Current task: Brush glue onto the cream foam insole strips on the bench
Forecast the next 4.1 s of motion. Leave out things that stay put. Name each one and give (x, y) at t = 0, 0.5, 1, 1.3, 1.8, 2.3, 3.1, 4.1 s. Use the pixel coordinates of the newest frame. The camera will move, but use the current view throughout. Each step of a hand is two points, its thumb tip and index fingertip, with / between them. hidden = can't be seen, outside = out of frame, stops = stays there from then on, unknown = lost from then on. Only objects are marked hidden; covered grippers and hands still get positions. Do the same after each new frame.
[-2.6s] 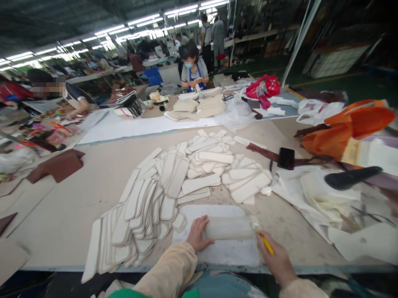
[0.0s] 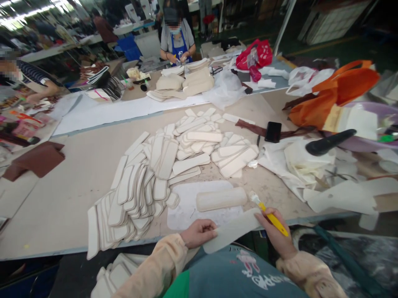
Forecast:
yellow-handled glue brush: (269, 215) (253, 197) (248, 194) (248, 194) (248, 194) (246, 194) (226, 204) (250, 185)
beige backing strip: (221, 199) (221, 199) (221, 199) (221, 199) (221, 199) (221, 199) (221, 199) (228, 185)
cream foam insole strip: (233, 230) (222, 200) (220, 198) (220, 198) (220, 198) (220, 198) (215, 198) (224, 182)
left hand: (218, 236)/(216, 238) (198, 201)/(196, 199) (198, 199)/(197, 197) (199, 199)/(197, 197) (199, 198)/(199, 196) (199, 198)/(199, 196) (199, 198)/(199, 197) (228, 169)/(220, 159)
right hand: (259, 217)/(266, 215) (245, 199)/(249, 198) (242, 194)/(244, 195) (242, 194)/(243, 194) (243, 194)/(244, 193) (243, 194)/(243, 193) (225, 211)/(224, 208) (235, 186)/(243, 183)

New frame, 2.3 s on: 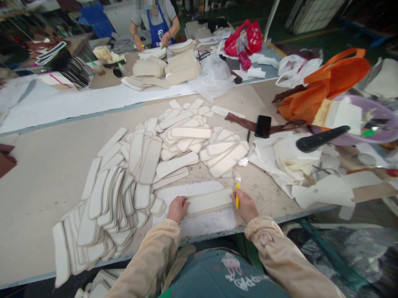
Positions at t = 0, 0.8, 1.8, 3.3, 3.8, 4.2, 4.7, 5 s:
yellow-handled glue brush: (237, 195) (216, 208) (244, 199) (243, 201) (242, 197) (242, 198) (248, 205) (246, 201)
beige backing strip: (210, 209) (210, 209) (215, 202) (192, 191) (189, 183) (193, 184) (196, 191) (208, 188)
cream foam insole strip: (210, 201) (204, 202) (210, 190) (194, 180) (191, 176) (195, 178) (198, 184) (209, 184)
left hand: (187, 203)/(187, 200) (188, 202)/(187, 202) (217, 187)/(207, 171) (161, 147)/(166, 148) (157, 150)/(158, 149) (158, 151)/(158, 150) (155, 153)/(157, 150) (172, 186)/(173, 182)
right hand: (234, 196)/(233, 194) (215, 216)/(214, 212) (226, 201)/(235, 196) (222, 210)/(235, 195) (222, 203)/(233, 192) (223, 202)/(234, 193) (228, 205)/(238, 197) unknown

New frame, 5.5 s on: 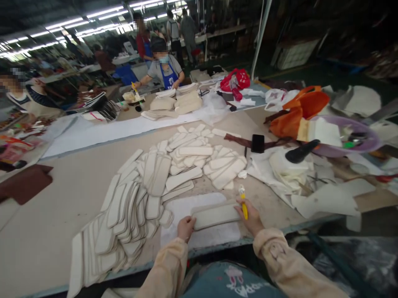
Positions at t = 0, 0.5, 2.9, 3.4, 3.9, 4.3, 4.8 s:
yellow-handled glue brush: (244, 204) (236, 206) (334, 211) (317, 181) (314, 185) (315, 188) (314, 192)
beige backing strip: (216, 216) (212, 213) (160, 175) stops
cream foam insole strip: (216, 215) (212, 212) (160, 174) stops
right hand: (236, 207)/(239, 202) (232, 210)/(231, 208) (324, 201)/(319, 201) (307, 178)/(303, 180) (306, 183)/(302, 182) (309, 188)/(303, 185) (309, 194)/(305, 189)

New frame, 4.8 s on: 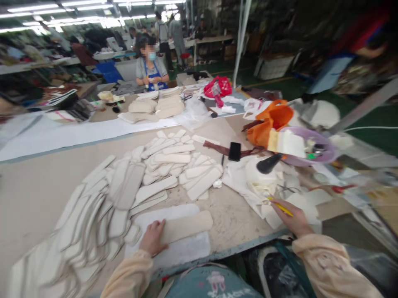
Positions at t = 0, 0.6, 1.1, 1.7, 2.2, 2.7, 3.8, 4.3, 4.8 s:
yellow-handled glue brush: (279, 206) (251, 225) (176, 233) (187, 229) (220, 223) (195, 230) (186, 237) (218, 231) (224, 226)
right hand: (275, 208)/(273, 202) (247, 223)/(246, 219) (172, 235)/(173, 232) (182, 229)/(183, 228) (214, 221)/(216, 219) (191, 230)/(192, 228) (182, 236)/(181, 236) (213, 229)/(214, 227) (219, 223)/(219, 221)

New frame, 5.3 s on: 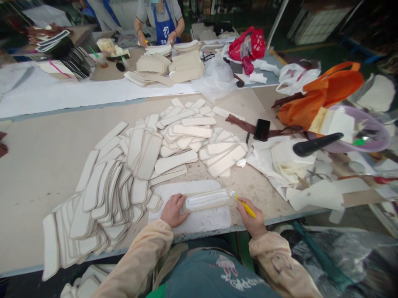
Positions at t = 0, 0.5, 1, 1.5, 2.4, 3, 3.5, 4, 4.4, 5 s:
yellow-handled glue brush: (244, 205) (228, 210) (198, 209) (205, 208) (229, 209) (252, 207) (254, 216) (255, 226) (266, 227) (259, 228)
cream foam insole strip: (176, 161) (176, 161) (176, 161) (176, 161) (176, 161) (176, 161) (176, 161) (180, 158) (175, 148) (215, 243)
left hand: (188, 213)/(187, 197) (187, 215)/(185, 197) (187, 215)/(186, 198) (187, 214)/(185, 198) (187, 213)/(186, 197) (185, 213)/(185, 197) (171, 184)/(171, 177) (170, 166)/(168, 167) (163, 160)/(166, 160) (191, 251)/(189, 247)
right hand: (239, 205)/(238, 200) (222, 210)/(220, 206) (195, 209)/(194, 208) (202, 207)/(200, 205) (227, 208)/(224, 205) (249, 206)/(247, 202) unknown

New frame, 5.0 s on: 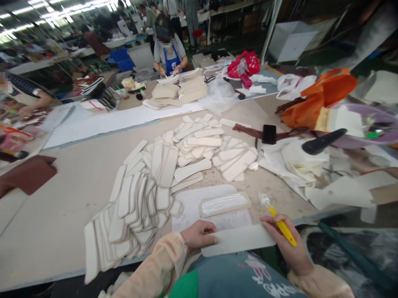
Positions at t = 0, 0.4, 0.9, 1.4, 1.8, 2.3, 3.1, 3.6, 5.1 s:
yellow-handled glue brush: (279, 221) (264, 204) (250, 192) (249, 192) (250, 193) (242, 207) (247, 196) (249, 181) (257, 192)
beige backing strip: (225, 204) (225, 204) (225, 204) (225, 204) (225, 204) (225, 204) (228, 201) (231, 187) (215, 187)
cream foam insole strip: (239, 239) (230, 216) (224, 204) (224, 204) (223, 203) (219, 204) (227, 200) (229, 186) (215, 184)
left hand: (218, 244)/(215, 243) (207, 218)/(201, 217) (203, 210)/(197, 208) (203, 210)/(198, 208) (202, 209)/(198, 207) (202, 208)/(198, 207) (219, 202)/(213, 198) (225, 169)/(216, 164) (187, 167)/(188, 165)
right hand: (266, 226)/(275, 222) (254, 208)/(258, 205) (242, 195)/(244, 194) (242, 195)/(244, 193) (245, 198)/(243, 196) (242, 212)/(238, 211) (239, 207)/(242, 196) (237, 197)/(245, 184) (242, 200)/(249, 191)

